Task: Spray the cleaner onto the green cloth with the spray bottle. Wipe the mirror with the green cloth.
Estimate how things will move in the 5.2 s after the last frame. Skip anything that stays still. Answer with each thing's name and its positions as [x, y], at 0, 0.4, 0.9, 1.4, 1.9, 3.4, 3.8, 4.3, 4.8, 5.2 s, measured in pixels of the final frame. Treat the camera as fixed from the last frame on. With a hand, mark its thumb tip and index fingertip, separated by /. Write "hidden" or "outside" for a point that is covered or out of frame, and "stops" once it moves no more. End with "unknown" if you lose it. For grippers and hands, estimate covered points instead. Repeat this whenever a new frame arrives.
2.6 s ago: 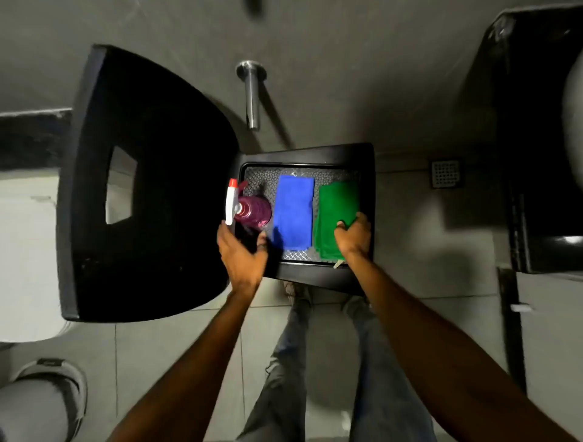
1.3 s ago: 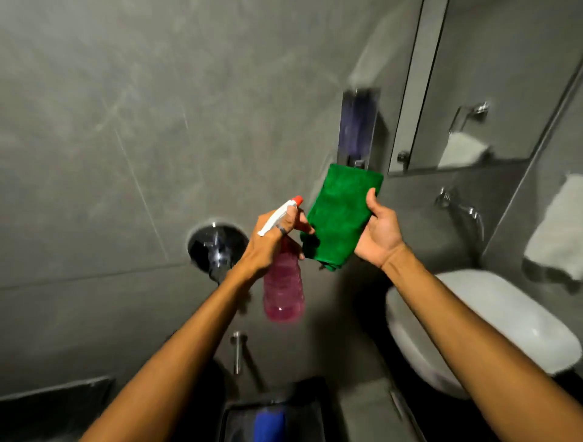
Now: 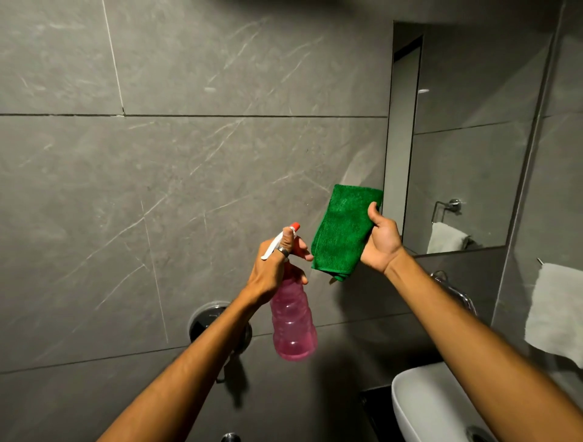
pink spray bottle: [291, 305] [275, 353] outside outside outside hidden hidden hidden hidden hidden
green cloth: [345, 231] [345, 242] [323, 338] outside outside [390, 229] [455, 217] [495, 212] [443, 191] [412, 183]
left hand: [290, 226]/[310, 240] [291, 270]/[305, 297] [249, 432]/[244, 414] outside outside [378, 151]/[378, 122] [382, 149]/[384, 119] [377, 153]/[380, 121] [381, 150]/[383, 118] [383, 134]/[385, 106]
right hand: [368, 203]/[339, 207] [367, 216]/[340, 219] [340, 313]/[315, 318] outside outside [380, 230]/[382, 228] [452, 214]/[461, 213] [497, 214]/[518, 211] [432, 178]/[450, 167] [396, 169]/[414, 155]

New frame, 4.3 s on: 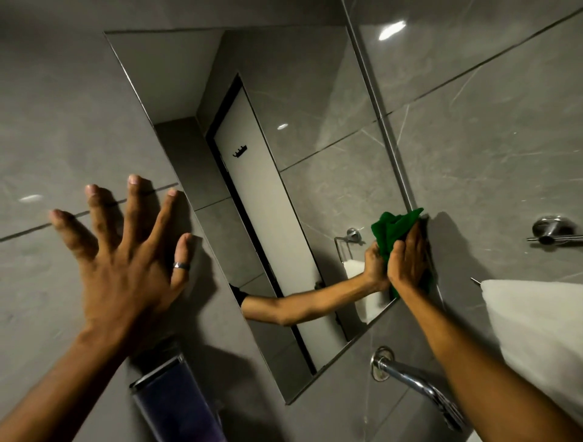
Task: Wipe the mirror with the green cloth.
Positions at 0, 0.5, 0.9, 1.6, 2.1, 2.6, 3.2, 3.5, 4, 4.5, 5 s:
green cloth: [397, 239] [322, 252] [272, 264] [384, 194] [261, 186] [293, 135] [347, 72] [266, 67] [160, 99] outside outside
left hand: [188, 245]/[167, 194] [188, 242]/[163, 188] [176, 215]/[159, 167] [176, 214]/[154, 161] [153, 189]/[126, 144] [138, 138]/[113, 87] [141, 141]/[115, 90] [133, 139]/[97, 85] [123, 204]/[95, 158] outside unknown
right hand: [401, 243]/[419, 227] [299, 240]/[316, 214] [237, 253]/[255, 220] [375, 173]/[387, 162] [219, 172]/[236, 137] [260, 116]/[270, 90] [327, 31]/[342, 26] [227, 26]/[250, 11] [101, 84]/[121, 39] [75, 346]/[49, 396] outside

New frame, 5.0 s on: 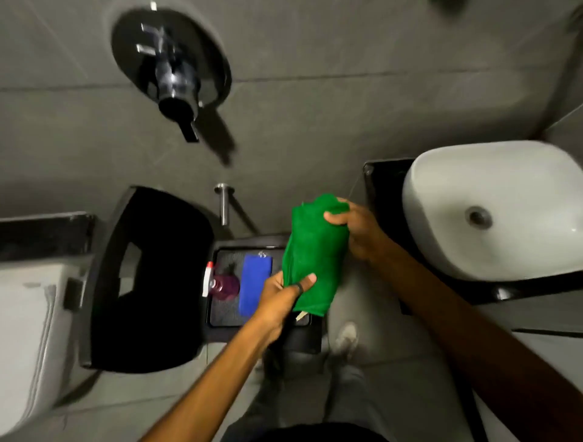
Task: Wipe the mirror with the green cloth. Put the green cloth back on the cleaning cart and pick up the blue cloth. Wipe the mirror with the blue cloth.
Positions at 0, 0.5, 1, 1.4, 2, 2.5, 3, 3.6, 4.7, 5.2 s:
green cloth: [316, 253] [292, 290] [293, 295] stops
blue cloth: [254, 283] [254, 283] [256, 280] [286, 266] [575, 45] outside outside outside outside hidden
left hand: [312, 284]/[312, 274] [292, 307]/[292, 306] [261, 295]/[240, 307] [286, 267]/[288, 266] outside unknown
right hand: [326, 223]/[319, 209] [294, 271]/[290, 261] [284, 285]/[281, 277] [303, 257]/[287, 275] outside outside outside outside unknown

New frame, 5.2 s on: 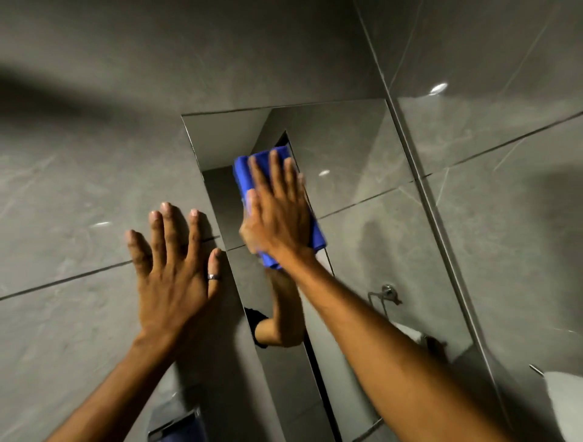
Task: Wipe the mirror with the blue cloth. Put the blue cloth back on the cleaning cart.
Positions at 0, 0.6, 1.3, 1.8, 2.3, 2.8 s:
blue cloth: [277, 206] [360, 166] [292, 142] [166, 194] outside hidden
left hand: [214, 254]/[188, 211] [205, 210]/[182, 168] [203, 211]/[181, 171] [165, 269]/[160, 219] outside unknown
right hand: [253, 195]/[259, 161] [347, 148]/[349, 126] [251, 128]/[275, 94] [154, 167]/[162, 143] outside unknown

